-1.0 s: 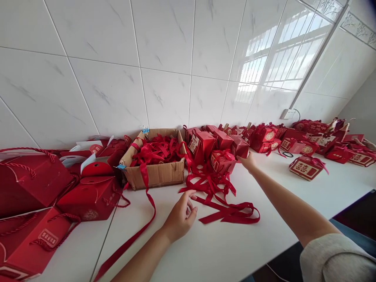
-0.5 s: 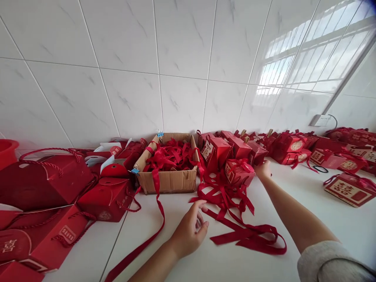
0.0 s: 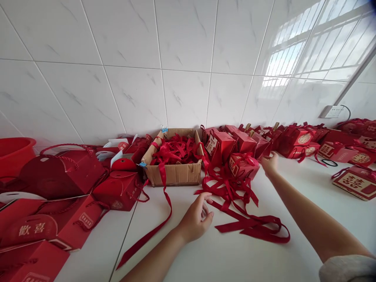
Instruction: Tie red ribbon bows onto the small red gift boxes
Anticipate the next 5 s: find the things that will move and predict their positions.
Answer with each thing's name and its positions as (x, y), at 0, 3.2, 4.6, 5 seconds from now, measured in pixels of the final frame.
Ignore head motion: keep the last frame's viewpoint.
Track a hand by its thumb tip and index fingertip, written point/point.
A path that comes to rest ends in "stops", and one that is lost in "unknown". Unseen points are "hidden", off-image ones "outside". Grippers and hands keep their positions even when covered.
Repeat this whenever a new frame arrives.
small red gift box with cord handle: hidden hidden (180, 206) (200, 207)
red satin ribbon: (169, 211) (222, 156) hidden (233, 170)
left hand: (213, 214)/(213, 197) (224, 135)/(218, 121) (176, 227)/(186, 177) (204, 205)/(199, 173)

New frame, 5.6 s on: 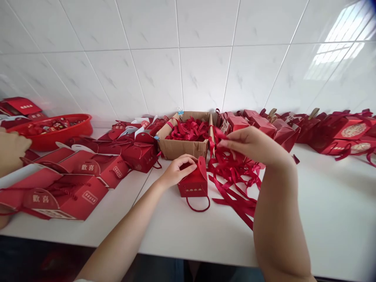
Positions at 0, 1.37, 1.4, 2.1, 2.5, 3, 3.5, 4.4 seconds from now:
red satin ribbon: (216, 149) (217, 185) (217, 185) (217, 186) (214, 182) (207, 154) (257, 145) (211, 182)
left hand: (197, 166)/(196, 168) (199, 168)/(202, 170) (200, 168)/(202, 170) (199, 167)/(199, 171) (191, 158)/(193, 161) (196, 176)/(200, 165) (197, 167)/(197, 171) (181, 152)/(186, 164)
right hand: (220, 143)/(233, 154) (211, 172)/(218, 175) (211, 172)/(218, 175) (209, 170)/(216, 172) (194, 162)/(197, 165) (204, 135)/(210, 142) (316, 100)/(303, 113) (187, 167)/(198, 169)

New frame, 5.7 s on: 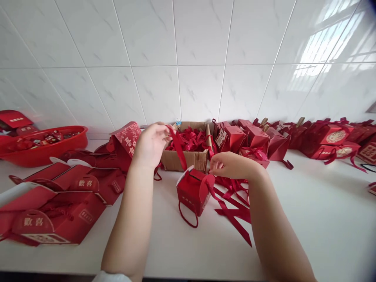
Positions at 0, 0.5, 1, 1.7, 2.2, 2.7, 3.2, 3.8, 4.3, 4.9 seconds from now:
red satin ribbon: (179, 150) (166, 159) (168, 157) (172, 147) (176, 145) (181, 146) (182, 147) (178, 146) (176, 145) (183, 143)
left hand: (165, 127)/(166, 130) (142, 121)/(141, 124) (148, 124)/(142, 120) (168, 129)/(168, 112) (173, 129)/(172, 114) (177, 130)/(174, 112) (177, 131)/(176, 113) (168, 124)/(164, 110) (167, 121)/(165, 115) (186, 132)/(181, 107)
right hand: (212, 173)/(213, 172) (205, 175)/(209, 175) (214, 155)/(217, 155) (230, 140)/(224, 128) (233, 122)/(229, 128) (252, 109)/(237, 116) (241, 119)/(246, 127) (251, 118)/(254, 122) (244, 119)/(247, 121) (234, 122)/(232, 121)

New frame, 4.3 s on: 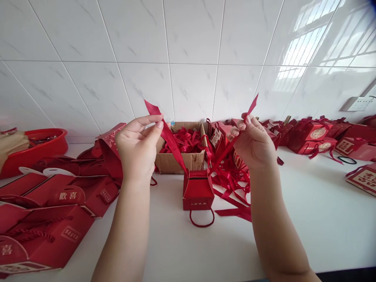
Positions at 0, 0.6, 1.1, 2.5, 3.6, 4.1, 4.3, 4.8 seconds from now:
red satin ribbon: (175, 149) (183, 146) (183, 147) (206, 138) (204, 152) (202, 145) (202, 148) (203, 165)
left hand: (164, 123)/(161, 116) (185, 134)/(179, 108) (185, 136)/(181, 110) (209, 142)/(204, 137) (199, 155)/(200, 138) (191, 145)/(195, 131) (185, 146)/(186, 133) (167, 154)/(160, 152)
right hand: (244, 119)/(246, 121) (235, 123)/(233, 122) (239, 121)/(238, 119) (212, 139)/(208, 148) (208, 147)/(226, 158) (218, 134)/(232, 150) (221, 134)/(239, 150) (247, 158)/(238, 163)

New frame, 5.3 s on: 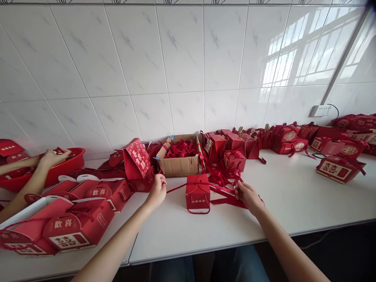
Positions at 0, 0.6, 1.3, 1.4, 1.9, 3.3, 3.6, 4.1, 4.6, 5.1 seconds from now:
small red gift box with cord handle: (198, 192) (198, 192) (199, 197) (201, 203) (199, 218) (200, 220) (200, 221) (198, 226) stops
red satin ribbon: (198, 184) (198, 184) (199, 187) (201, 192) (202, 204) (203, 203) (202, 203) (202, 197) (204, 200) (203, 202)
left hand: (166, 184)/(164, 180) (169, 194)/(172, 186) (195, 184)/(188, 191) (194, 189)/(186, 196) (193, 200)/(183, 209) (192, 202)/(182, 209) (191, 200)/(185, 202) (205, 197)/(207, 191) (200, 193)/(202, 193) (203, 198)/(202, 194)
right hand: (236, 180)/(237, 188) (238, 180)/(238, 189) (204, 185)/(212, 189) (207, 185)/(214, 196) (214, 193)/(221, 210) (209, 195)/(204, 194) (203, 195)/(200, 198) (203, 189)/(202, 198) (202, 201)/(203, 196) (199, 203)/(201, 204)

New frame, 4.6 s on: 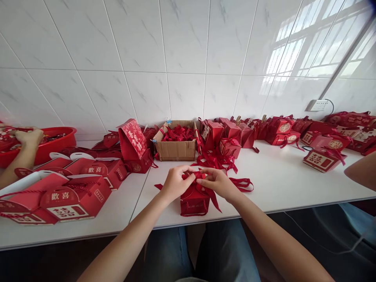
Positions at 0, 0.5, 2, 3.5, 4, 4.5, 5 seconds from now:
red satin ribbon: (198, 180) (197, 182) (193, 186) (195, 177) (192, 180) stops
left hand: (195, 174)/(196, 175) (198, 178)/(197, 175) (185, 179)/(181, 187) (195, 172)/(194, 169) (192, 181)/(188, 180) (193, 182)/(189, 182) (193, 181)/(191, 180)
right hand: (196, 181)/(197, 178) (193, 183)/(195, 185) (195, 188)/(191, 190) (189, 181)/(193, 193) (192, 178)/(199, 188) (192, 179)/(198, 175) (194, 184)/(188, 180)

